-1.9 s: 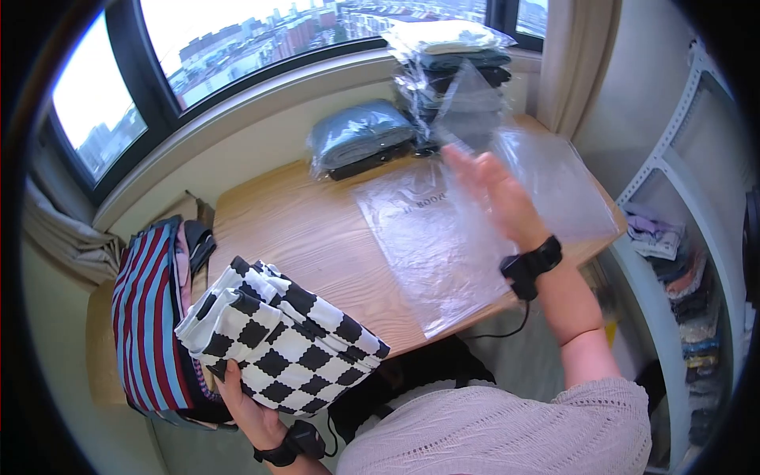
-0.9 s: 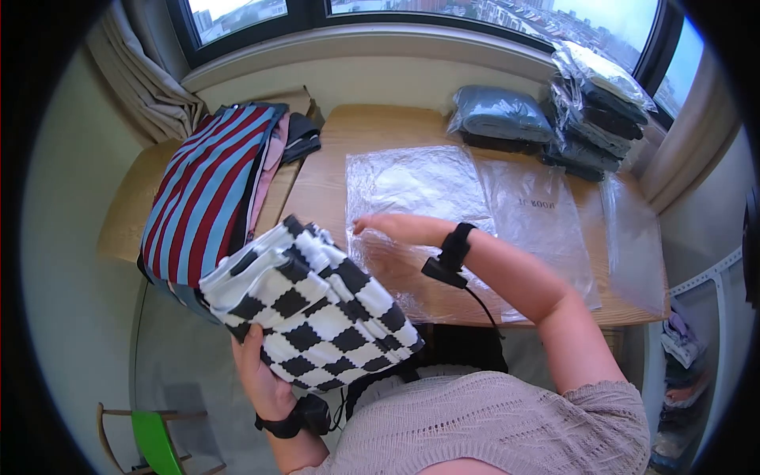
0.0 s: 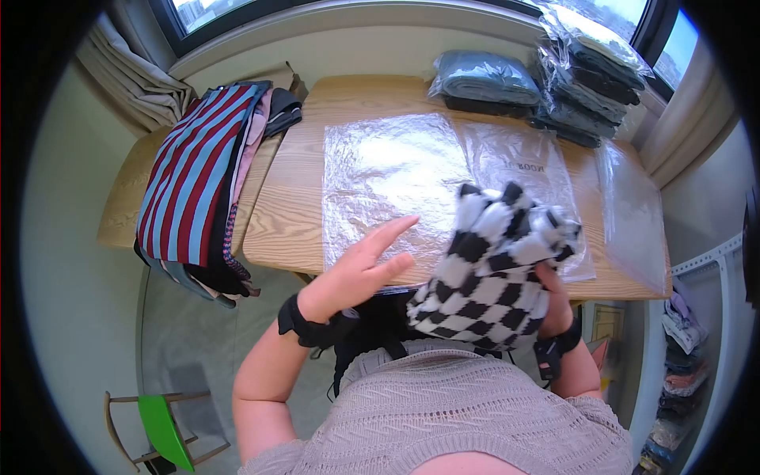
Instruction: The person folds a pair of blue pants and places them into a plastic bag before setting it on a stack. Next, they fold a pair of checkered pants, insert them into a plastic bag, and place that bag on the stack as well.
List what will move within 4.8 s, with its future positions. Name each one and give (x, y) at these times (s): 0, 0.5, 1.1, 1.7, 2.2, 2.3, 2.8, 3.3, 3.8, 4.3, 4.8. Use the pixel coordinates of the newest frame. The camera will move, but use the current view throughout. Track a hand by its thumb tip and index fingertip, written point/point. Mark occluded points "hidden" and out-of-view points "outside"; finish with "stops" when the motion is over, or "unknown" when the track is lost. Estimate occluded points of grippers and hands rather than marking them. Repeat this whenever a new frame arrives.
black and white checkered pants: (493, 271) (558, 259) (490, 255) (423, 272) (402, 214) (398, 216) (388, 202) (392, 194) (396, 192) (396, 185) (355, 186)
clear plastic bag: (392, 194) (370, 179) (367, 182) (357, 165) (337, 160) (338, 161) (343, 163) (347, 158) (348, 157) (349, 157) (348, 175)
left hand: (413, 269)/(416, 222) (368, 257)/(362, 224) (352, 255)/(353, 221) (344, 249)/(356, 211) (336, 256)/(349, 219) (334, 256)/(341, 225) (331, 253)/(327, 260) (340, 239)/(326, 227) (333, 228)/(329, 228) (358, 243)/(354, 245) (327, 259)/(322, 261)
right hand: (538, 261)/(512, 247) (603, 259)/(583, 241) (535, 242)/(506, 233) (431, 226)/(414, 243) (426, 174)/(408, 187) (428, 183)/(413, 194) (410, 203)/(406, 195) (415, 192)/(412, 183) (418, 192)/(415, 185) (417, 183)/(416, 174) (386, 178)/(376, 179)

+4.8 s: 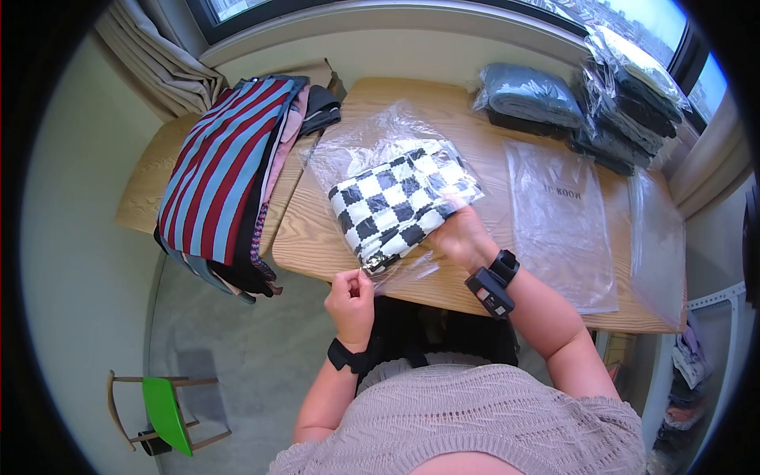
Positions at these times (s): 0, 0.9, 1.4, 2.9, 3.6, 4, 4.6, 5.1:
black and white checkered pants: (398, 199) (384, 193) (371, 153) (381, 191) (381, 193) (392, 231) (407, 242) (402, 238)
clear plastic bag: (392, 188) (385, 193) (381, 192) (397, 247) (390, 235) (388, 229) (408, 234) (405, 228)
left hand: (364, 273)/(360, 274) (436, 306)/(428, 273) (423, 324)/(426, 288) (300, 286)/(299, 265) (331, 272)/(339, 256) (314, 267)/(332, 277) (324, 248)/(336, 273) (316, 249)/(323, 265)
right hand: (432, 195)/(420, 194) (406, 194)/(399, 188) (386, 157)/(377, 158) (490, 241)/(485, 222) (472, 240)/(452, 231) (488, 237)/(480, 254) (500, 244)/(495, 257) (415, 259)/(418, 227)

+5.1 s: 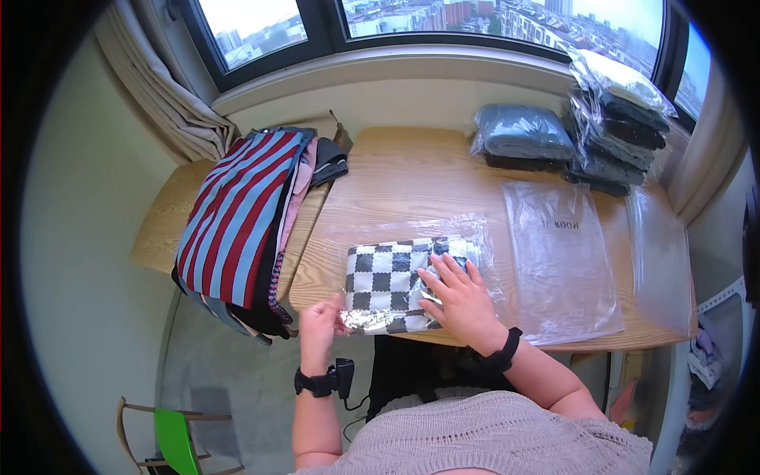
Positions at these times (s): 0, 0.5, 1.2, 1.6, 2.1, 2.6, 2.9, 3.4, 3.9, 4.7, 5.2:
black and white checkered pants: (410, 283) (413, 276) (410, 277) (411, 275) (411, 276) (409, 279) (407, 279) (409, 277) (407, 284) (395, 263) (424, 274)
clear plastic bag: (412, 273) (411, 269) (409, 273) (410, 271) (410, 273) (409, 276) (405, 276) (409, 275) (410, 286) (396, 264) (424, 276)
left hand: (332, 295)/(338, 309) (393, 309)/(403, 273) (395, 310)/(405, 280) unknown
right hand: (422, 301)/(423, 272) (436, 294)/(429, 269) (437, 299)/(427, 276) (433, 300)/(426, 276) (443, 299)/(437, 280) (442, 298)/(438, 279) (442, 298)/(437, 277) (475, 325)/(461, 301) (480, 328)/(479, 274) (465, 273)/(465, 258) (502, 268)/(501, 260)

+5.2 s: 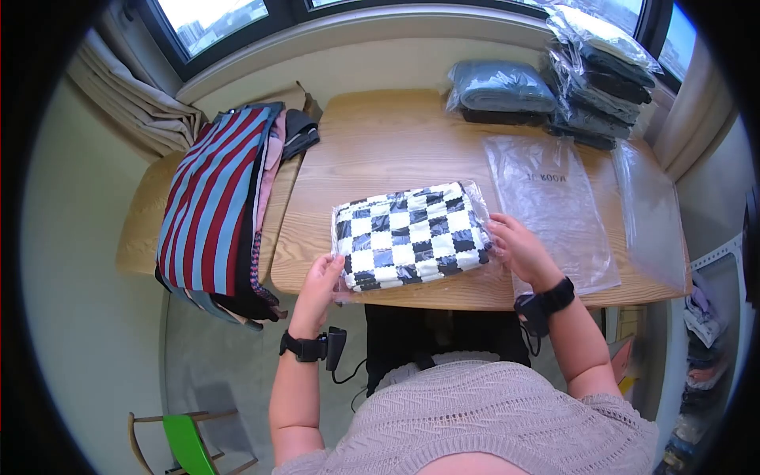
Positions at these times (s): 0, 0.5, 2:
black and white checkered pants: (410, 236) (420, 234) (505, 68)
clear plastic bag: (410, 237) (422, 235) (505, 68)
left hand: (342, 258)/(346, 256) (360, 266)/(362, 257) (376, 267)/(374, 269)
right hand: (492, 222)/(489, 216) (438, 317)/(432, 313) (518, 73)/(508, 78)

